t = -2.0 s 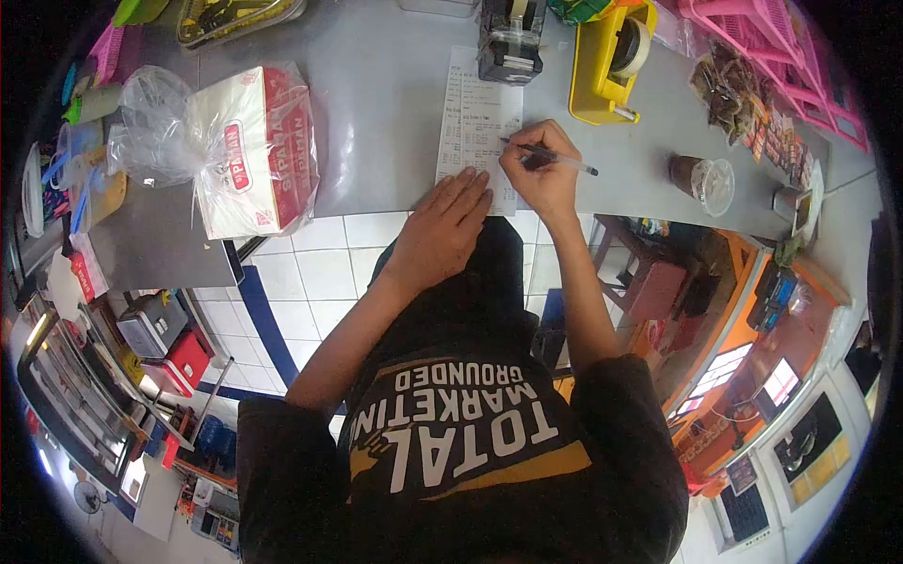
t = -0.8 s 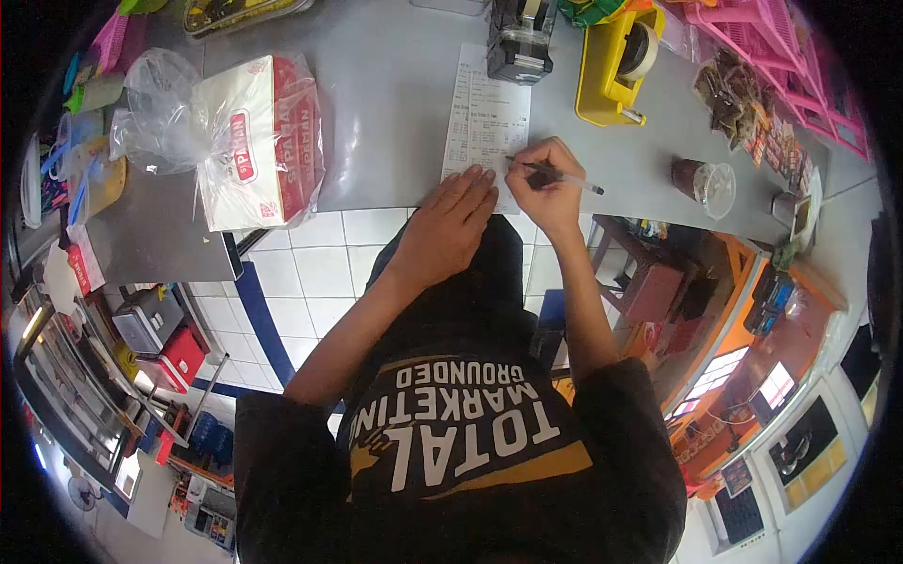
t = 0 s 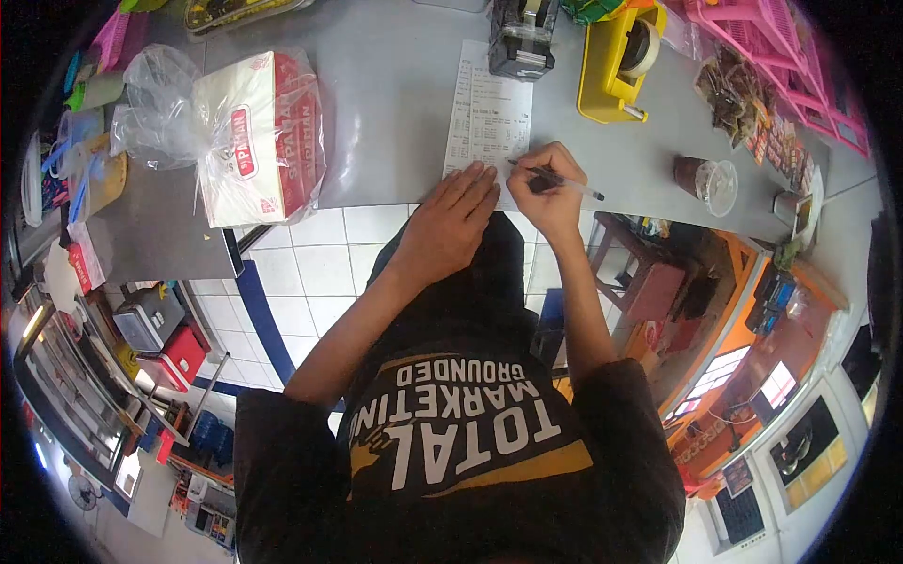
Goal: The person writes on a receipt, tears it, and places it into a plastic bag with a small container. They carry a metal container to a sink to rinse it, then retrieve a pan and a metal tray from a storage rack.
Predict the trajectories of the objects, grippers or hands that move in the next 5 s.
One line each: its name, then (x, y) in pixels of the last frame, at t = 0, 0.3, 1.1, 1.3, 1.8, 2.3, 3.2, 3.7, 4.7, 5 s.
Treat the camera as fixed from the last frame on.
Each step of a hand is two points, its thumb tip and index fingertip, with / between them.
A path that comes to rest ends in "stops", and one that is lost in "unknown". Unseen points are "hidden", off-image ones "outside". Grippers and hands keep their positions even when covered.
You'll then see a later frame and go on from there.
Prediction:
black and clear pen: (557, 179) (558, 181) (557, 183) (548, 170) (441, 48) outside stops
white paper receipt: (488, 124) (488, 124) (488, 124) (488, 124) (488, 124) (496, 132) (604, 155) (618, 148) (602, 193) (584, 185)
right hand: (522, 167)/(529, 166) (522, 167)/(529, 167) (525, 170)/(532, 170) (523, 170)/(532, 161) (419, 81)/(442, 87) (509, 143)/(543, 138) (650, 121)/(650, 123) (657, 126)/(644, 131) (635, 129)/(618, 129) (613, 126)/(606, 137)

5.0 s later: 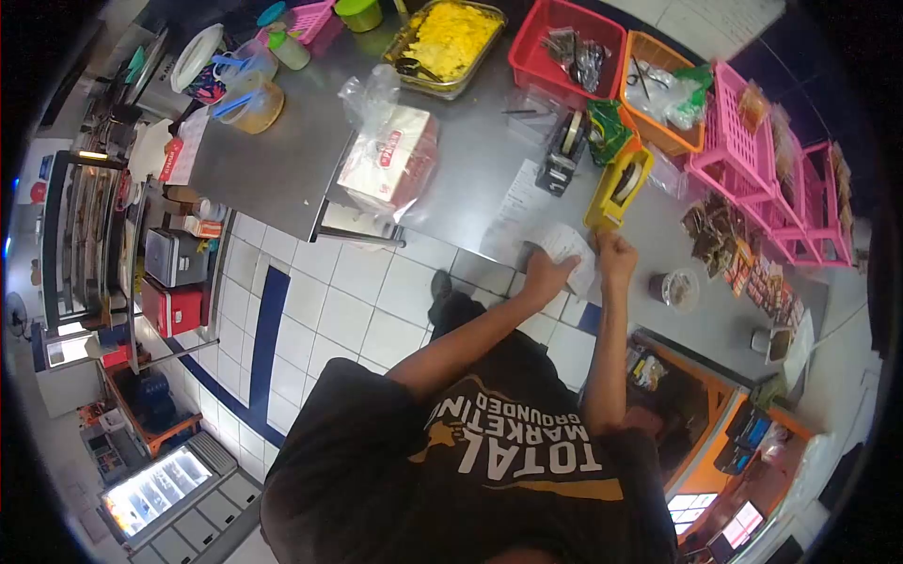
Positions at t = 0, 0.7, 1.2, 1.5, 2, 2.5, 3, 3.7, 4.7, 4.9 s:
white paper receipt: (569, 254) (358, 136) (372, 151) (370, 151) (360, 148) stops
pack of plastic bags with blue print: (657, 93) (657, 93) (657, 93) (657, 93) (657, 93) (657, 93) (660, 88) (671, 88) (700, 44) (691, 49)
left hand: (574, 260)/(567, 248) (347, 154)/(345, 146) (354, 149)/(354, 141) (356, 147)/(358, 143) (266, 93)/(263, 94) (604, 87)/(605, 80) (639, 101)/(639, 89) (654, 94)/(653, 88) (711, 15)/(712, 16) (699, 31)/(698, 28)
right hand: (601, 231)/(596, 240) (406, 155)/(411, 156) (419, 164)/(418, 164) (415, 163)/(414, 163) (659, 108)/(661, 107) (649, 114)/(650, 112) (656, 115)/(657, 115) (687, 100)/(687, 98) (735, 31)/(726, 35) (724, 45)/(715, 47)

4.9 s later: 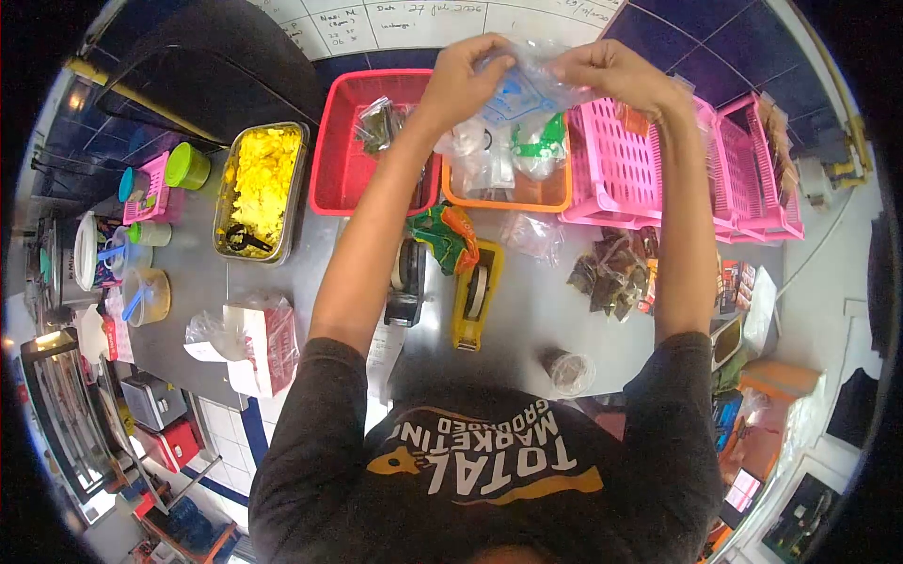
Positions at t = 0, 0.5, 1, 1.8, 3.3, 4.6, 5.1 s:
pack of plastic bags with blue print: (514, 92) (494, 158) (490, 162) (496, 170) stops
small clear plastic bag: hidden hidden (519, 200) (567, 402) (436, 468) (448, 449) (451, 450)
left hand: (515, 63)/(514, 55) (491, 185)/(498, 167) (498, 209)/(509, 187) (446, 384)/(460, 381) (423, 471)/(413, 472) (428, 440)/(424, 445) (425, 434)/(423, 444)
right hand: (559, 72)/(548, 75) (533, 188)/(531, 181) (543, 218)/(543, 213) (658, 430)/(657, 418) (449, 467)/(454, 465) (459, 453)/(470, 463) (473, 456)/(483, 461)

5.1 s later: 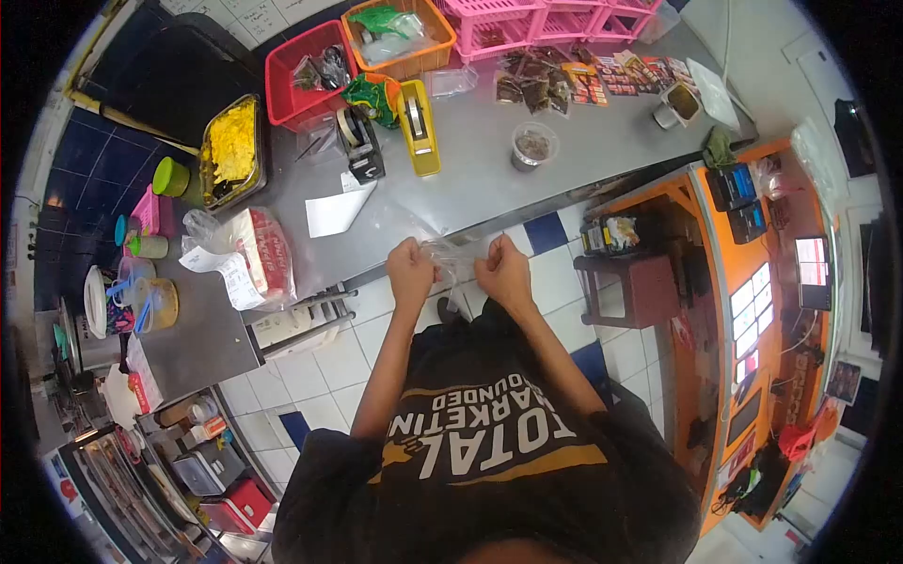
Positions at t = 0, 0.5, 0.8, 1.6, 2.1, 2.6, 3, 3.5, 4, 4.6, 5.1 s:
small lidded plastic cup with dark contents: (532, 147) (532, 147) (532, 147) (532, 147) (538, 140) (559, 147) (540, 161) (546, 160) (509, 311) (600, 290) (621, 299)
small clear plastic bag: (454, 259) (453, 273) (451, 269) (532, 226) (574, 166) (567, 151) (548, 155) (554, 151) (512, 308) (614, 291) (635, 300)
left hand: (422, 255)/(423, 264) (436, 265)/(436, 257) (438, 274)/(439, 264) (507, 219)/(506, 204) (547, 147)/(552, 112) (571, 148)/(564, 113) (516, 150)/(514, 156) (531, 146)/(537, 157) (501, 307)/(507, 311) (606, 292)/(604, 295) (633, 294)/(629, 297)
right hand: (481, 257)/(495, 259) (462, 260)/(469, 252) (460, 260)/(470, 256) (560, 221)/(564, 211) (602, 155)/(603, 148) (571, 150)/(570, 156) (574, 125)/(567, 133) (575, 138)/(572, 150) (518, 300)/(519, 304) (779, 282)/(791, 269) (805, 283)/(819, 268)

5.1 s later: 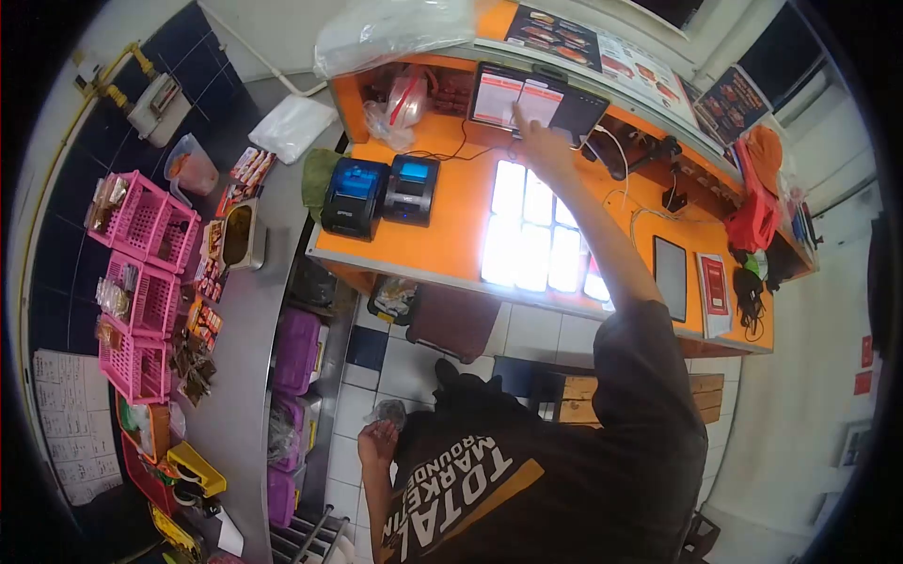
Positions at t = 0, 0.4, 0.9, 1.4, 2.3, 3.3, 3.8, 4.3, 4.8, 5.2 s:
small lidded plastic cup with dark contents: (388, 415) (400, 406) (394, 411) (351, 404) hidden (388, 393) (278, 402) (219, 480) (203, 473) (207, 471)
small clear plastic bag: (385, 417) (397, 409) (392, 413) (350, 410) (426, 468) (395, 394) (274, 414) (214, 481) (199, 473) (202, 471)
left hand: (373, 422)/(378, 421) (385, 414)/(391, 413) (388, 418)/(394, 415) (355, 420)/(352, 417) (396, 475)/(386, 466) (429, 439)/(414, 417) (298, 457)/(282, 442) (216, 485)/(205, 477) (202, 473)/(199, 476) (206, 470)/(205, 475)
right hand: (527, 142)/(517, 101) (516, 149)/(501, 121) (481, 217)/(467, 186) (374, 414)/(364, 398) (440, 480)/(418, 462) (417, 396)/(416, 404) (298, 425)/(298, 407) (218, 476)/(212, 471) (206, 468)/(203, 465) (204, 461)/(205, 461)

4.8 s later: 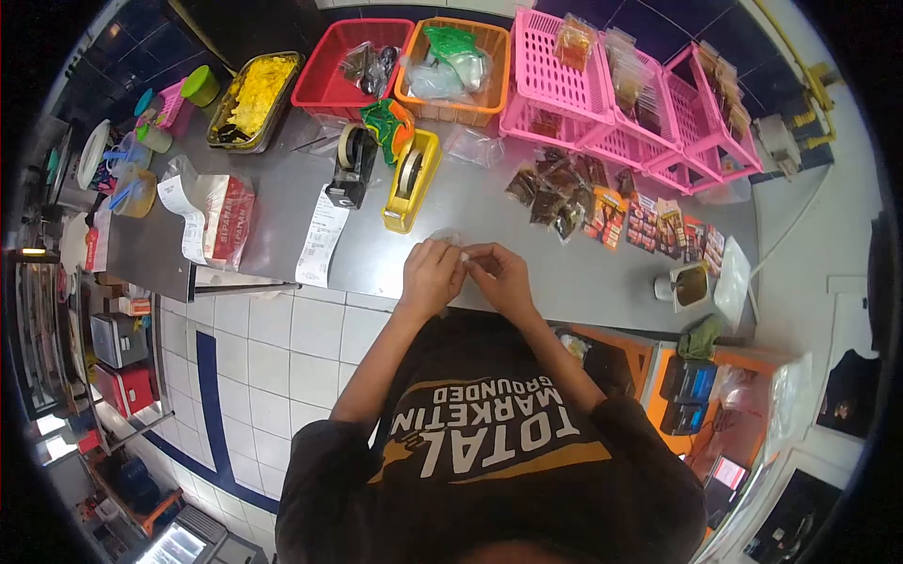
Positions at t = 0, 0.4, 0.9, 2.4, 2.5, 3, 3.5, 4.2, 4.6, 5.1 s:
white paper receipt: (186, 216) (186, 216) (186, 216) (186, 216) (186, 216) (165, 227) (168, 226) (171, 228) (176, 226) (175, 222)
red and white food box in a plastic bag: (222, 220) (222, 220) (222, 220) (222, 220) (222, 220) (201, 217) (203, 215) (211, 212) (222, 214) (218, 211)
small lidded plastic cup with dark contents: (449, 247) (444, 243) (444, 246) (264, 207) (242, 201) (202, 157) (193, 163) (195, 180) hidden hidden
small clear plastic bag: (454, 247) (450, 242) (450, 248) (266, 211) (243, 203) (200, 159) (191, 170) (191, 184) hidden hidden
left hand: (461, 258)/(458, 256) (457, 254)/(453, 256) (454, 260)/(453, 255) (140, 192)/(140, 182) (151, 184)/(155, 171) (165, 186)/(170, 183) (161, 203)/(166, 190) (197, 165)/(203, 153) (330, 138)/(332, 136) (323, 134)/(325, 135)
right hand: (468, 264)/(469, 253) (471, 251)/(467, 250) (470, 257)/(463, 248) (270, 178)/(274, 189) (247, 174)/(251, 182) (195, 173)/(200, 159) (186, 175)/(192, 171) (179, 206)/(185, 185) (187, 219)/(197, 193) (189, 211)/(199, 194)

